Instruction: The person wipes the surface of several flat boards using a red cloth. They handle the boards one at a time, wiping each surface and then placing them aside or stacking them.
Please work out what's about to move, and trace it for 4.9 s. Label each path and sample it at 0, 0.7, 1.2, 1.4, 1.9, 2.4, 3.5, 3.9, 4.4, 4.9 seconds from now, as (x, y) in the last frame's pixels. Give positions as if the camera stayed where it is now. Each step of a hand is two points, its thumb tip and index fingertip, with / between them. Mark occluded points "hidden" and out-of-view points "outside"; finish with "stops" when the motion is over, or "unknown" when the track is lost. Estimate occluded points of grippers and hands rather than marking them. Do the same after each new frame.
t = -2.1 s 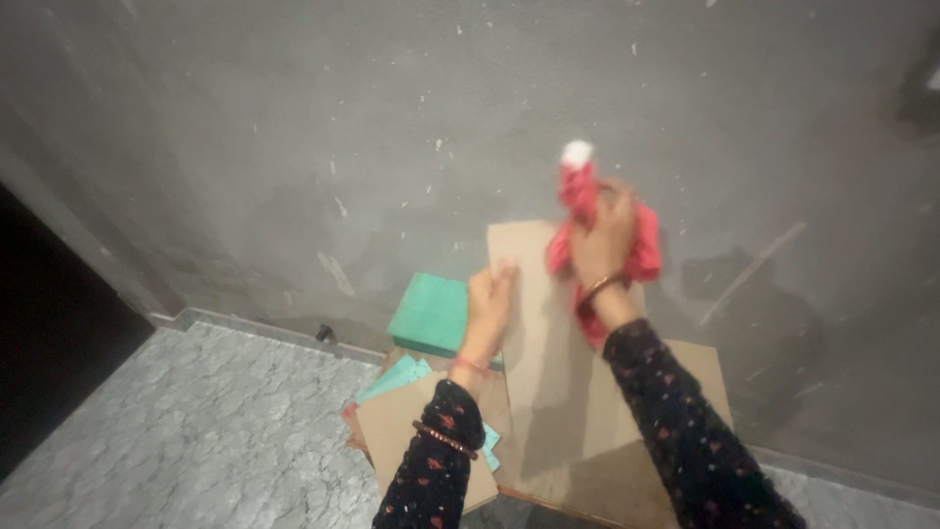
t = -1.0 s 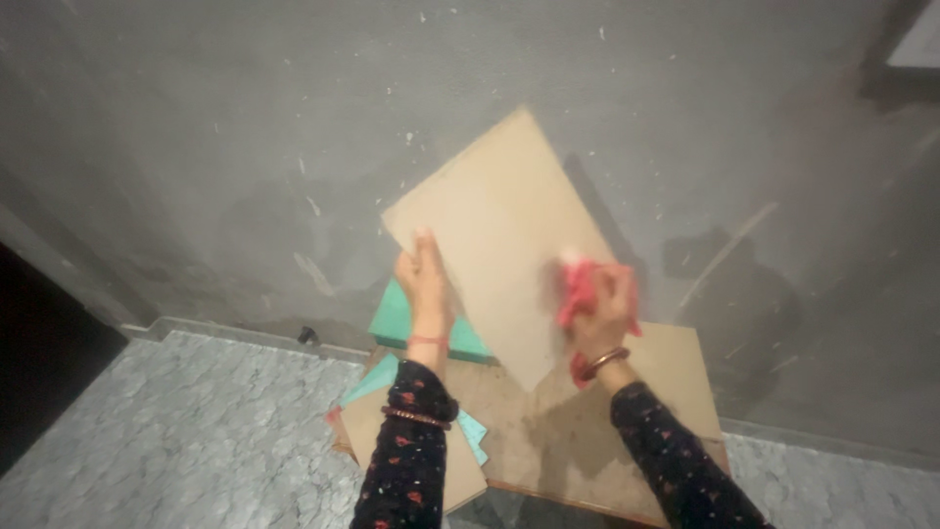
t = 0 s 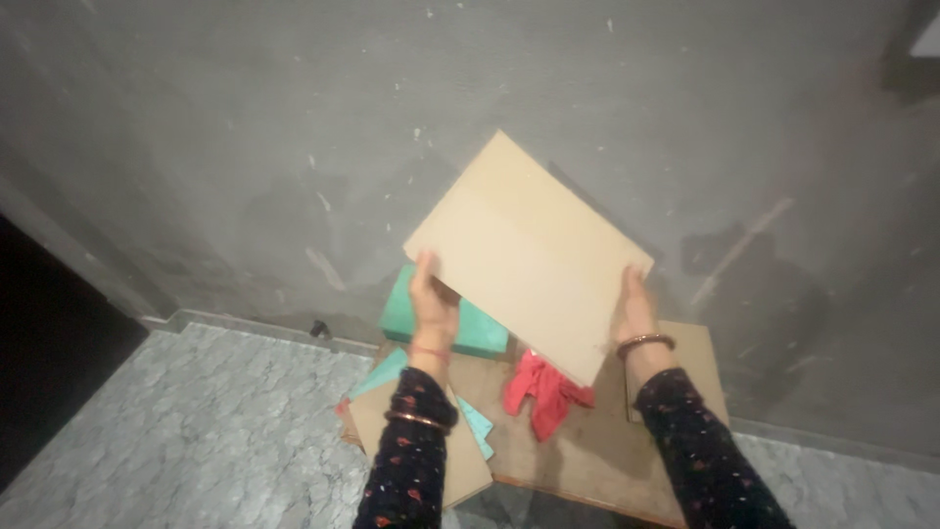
tan flat board: (529, 256) (588, 292) (642, 328) (660, 334) (716, 372) (694, 410) (676, 396) (681, 381) stops
left hand: (426, 255)/(440, 243) (514, 266)/(526, 270) (561, 311)/(569, 317) (593, 347)/(596, 362) (672, 408)/(675, 403) (618, 429)/(619, 424) (613, 438)/(619, 432) (642, 435)/(641, 412) (639, 461)/(641, 443) (571, 437)/(556, 422)
right hand: (634, 266)/(617, 268) (691, 294)/(673, 296) (749, 366)/(738, 366) (750, 395)/(747, 390) (769, 418)/(768, 406) (743, 440)/(738, 439) (722, 419)/(720, 419) (678, 434)/(701, 401) (661, 456)/(672, 417) (591, 440)/(593, 404)

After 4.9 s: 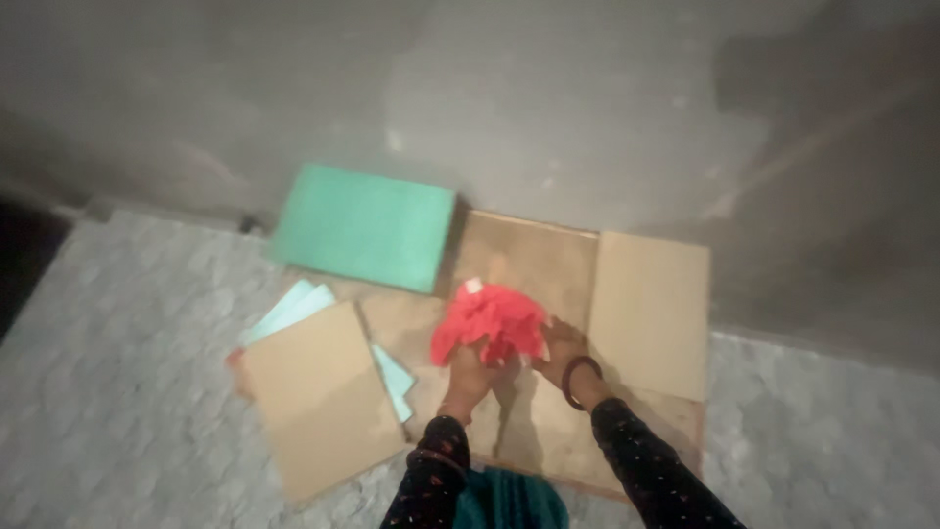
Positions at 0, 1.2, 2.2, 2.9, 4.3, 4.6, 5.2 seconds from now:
tan flat board: (323, 400) (342, 383) (349, 383) (355, 379) (303, 311) (324, 319) (330, 311)
left hand: (504, 366)/(491, 344) (319, 412)/(311, 400) (321, 416)/(316, 399) (321, 408)/(314, 393) (233, 322)/(233, 311) (252, 340)/(248, 325) (260, 339)/(249, 324)
right hand: (533, 362)/(542, 321) (395, 374)/(417, 352) (392, 367)/(413, 349) (403, 361)/(423, 348) (373, 303)/(378, 296) (388, 312)/(397, 310) (404, 309)/(401, 299)

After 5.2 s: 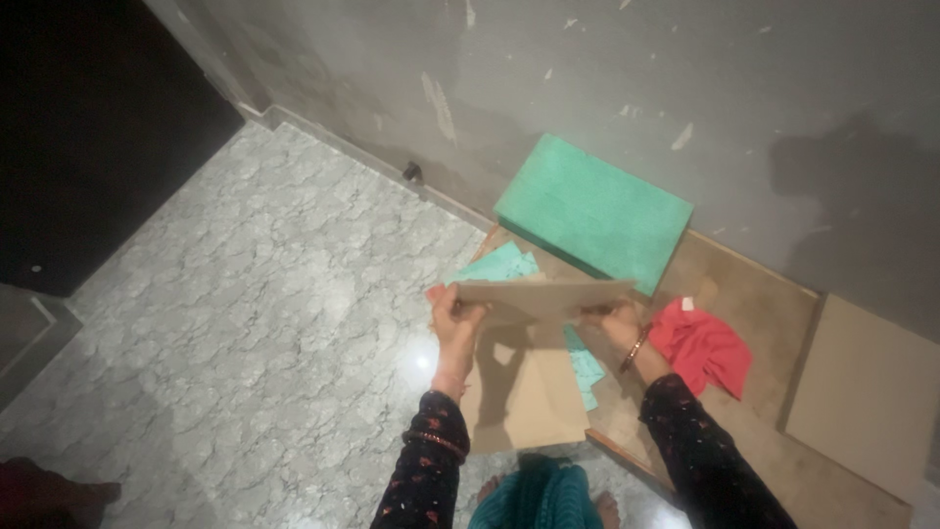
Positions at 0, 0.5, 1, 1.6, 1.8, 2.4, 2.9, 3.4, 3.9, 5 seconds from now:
red cloth: (703, 345) (703, 345) (703, 345) (703, 345) (697, 373) (720, 341) outside outside outside outside
tan flat board: (540, 300) (539, 299) (562, 309) (608, 340) (600, 341) (624, 332) (848, 411) outside outside outside
left hand: (484, 307)/(473, 289) (488, 308)/(480, 293) (519, 306)/(513, 290) (578, 354)/(576, 345) (570, 355)/(567, 349) (603, 356)/(603, 347) (808, 418)/(810, 394) (918, 387)/(903, 354) outside/(928, 298) (888, 237)/(890, 220)
right hand: (585, 317)/(583, 305) (591, 317)/(590, 310) (610, 311)/(609, 296) (662, 335)/(670, 320) (644, 363)/(685, 330) (710, 349)/(723, 317) (915, 273)/outside outside outside outside

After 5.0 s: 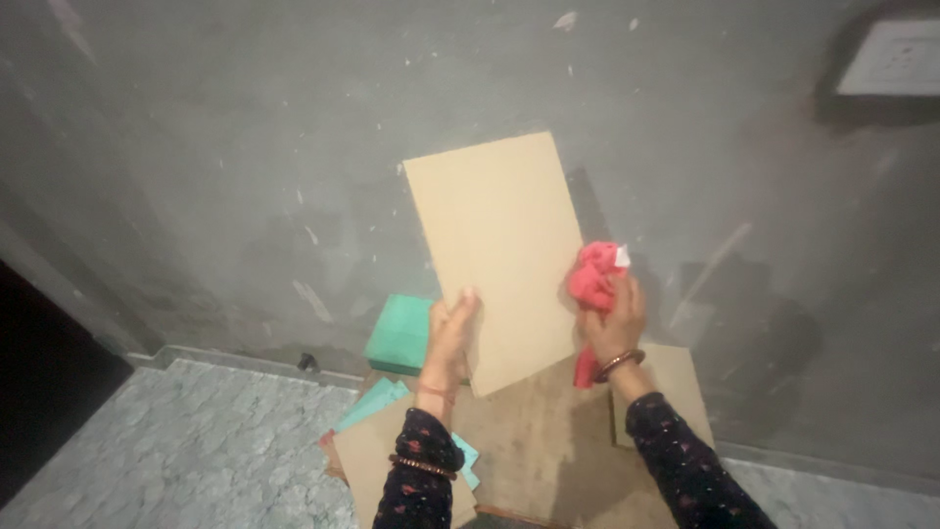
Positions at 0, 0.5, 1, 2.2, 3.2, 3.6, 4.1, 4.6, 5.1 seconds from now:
red cloth: (596, 287) (505, 339) (616, 289) (502, 267) (558, 271) (526, 297) (496, 339) (521, 290) (589, 277)
tan flat board: (499, 260) (515, 249) (520, 267) (547, 318) (533, 304) (533, 300) (534, 299) (533, 304) (522, 300)
left hand: (471, 294)/(481, 286) (477, 289)/(484, 297) (469, 300)/(476, 289) (463, 280)/(487, 268) (451, 263)/(480, 261) (454, 257)/(471, 275) (459, 265)/(468, 285) (458, 263)/(475, 276) (454, 262)/(475, 265)
right hand: (594, 304)/(602, 279) (512, 372)/(501, 352) (588, 272)/(599, 248) (509, 266)/(524, 227) (553, 271)/(564, 240) (533, 304)/(533, 275) (484, 349)/(476, 327) (522, 302)/(522, 267) (583, 283)/(593, 250)

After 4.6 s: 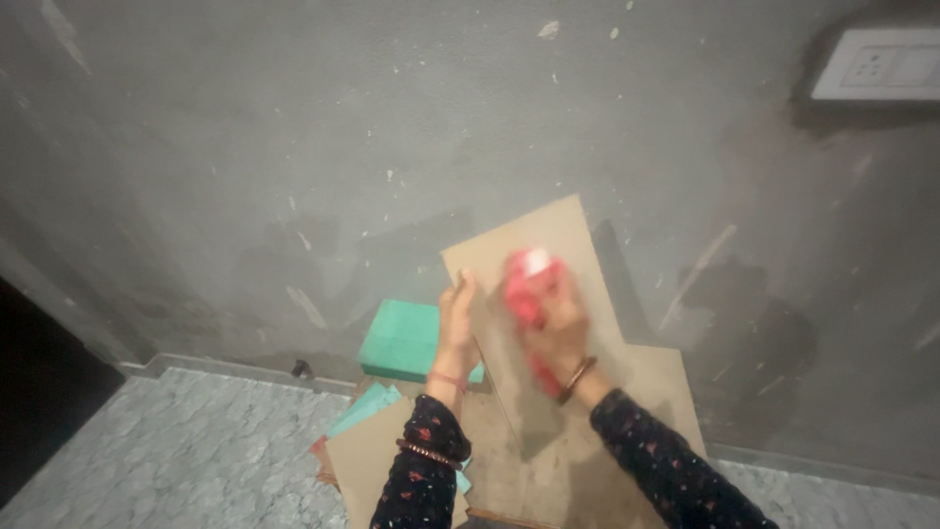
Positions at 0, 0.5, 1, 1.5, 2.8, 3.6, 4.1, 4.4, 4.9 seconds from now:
red cloth: (533, 292) (594, 286) (583, 323) (620, 325) (500, 370) (515, 483) stops
tan flat board: (538, 316) (527, 312) (508, 277) (507, 284) (434, 237) (459, 312) (550, 392) (600, 418) (676, 473)
left hand: (465, 276)/(481, 289) (462, 274)/(482, 277) (428, 259)/(447, 250) (443, 242)/(452, 244) (421, 273)/(426, 269) (423, 328)/(428, 324) (511, 384)/(514, 384) (568, 409)/(563, 400) (626, 462)/(625, 456)
right hand: (527, 314)/(527, 280) (586, 297)/(596, 264) (575, 342)/(579, 311) (599, 301)/(603, 289) (515, 328)/(505, 321) (566, 341)/(554, 345) (619, 398)/(615, 397) (671, 437)/(667, 434) (737, 490)/(730, 482)

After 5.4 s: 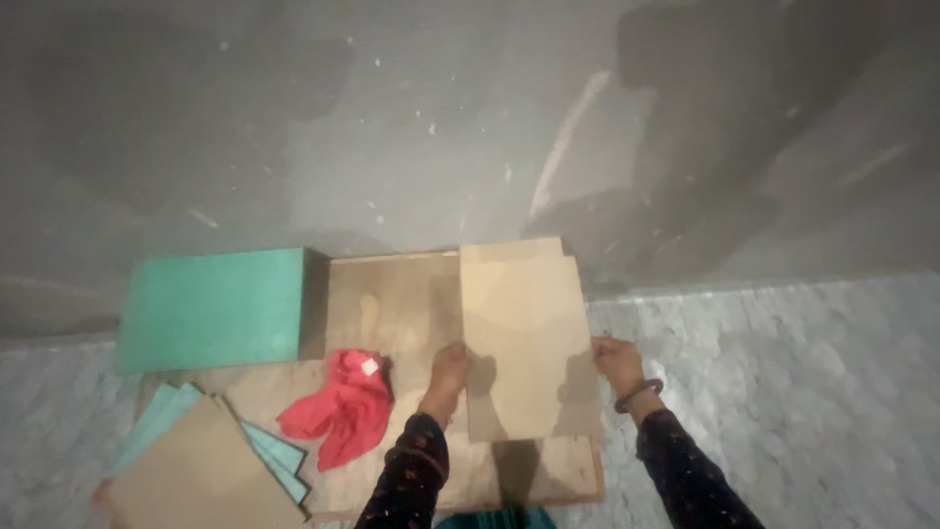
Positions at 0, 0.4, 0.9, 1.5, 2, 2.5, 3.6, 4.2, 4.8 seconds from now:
tan flat board: (527, 347) (522, 325) (527, 316) (526, 304) stops
tan flat board: (203, 475) (203, 475) (203, 475) (203, 475) (203, 475) (203, 475) (211, 482) (222, 471) (177, 399)
left hand: (470, 360)/(472, 361) (473, 341)/(475, 335) (485, 337)/(470, 323) (511, 366)/(507, 329) (525, 376)/(524, 351) (418, 400)/(407, 366) (229, 511)/(220, 504) (213, 507)/(212, 500) (146, 452)/(132, 436)
right hand: (596, 350)/(587, 339) (591, 332)/(586, 321) (591, 327)/(587, 319) (545, 351)/(550, 307) (529, 375)/(523, 328) (439, 396)/(432, 352) (311, 449)/(319, 411) (323, 425)/(323, 414) (301, 358)/(298, 346)

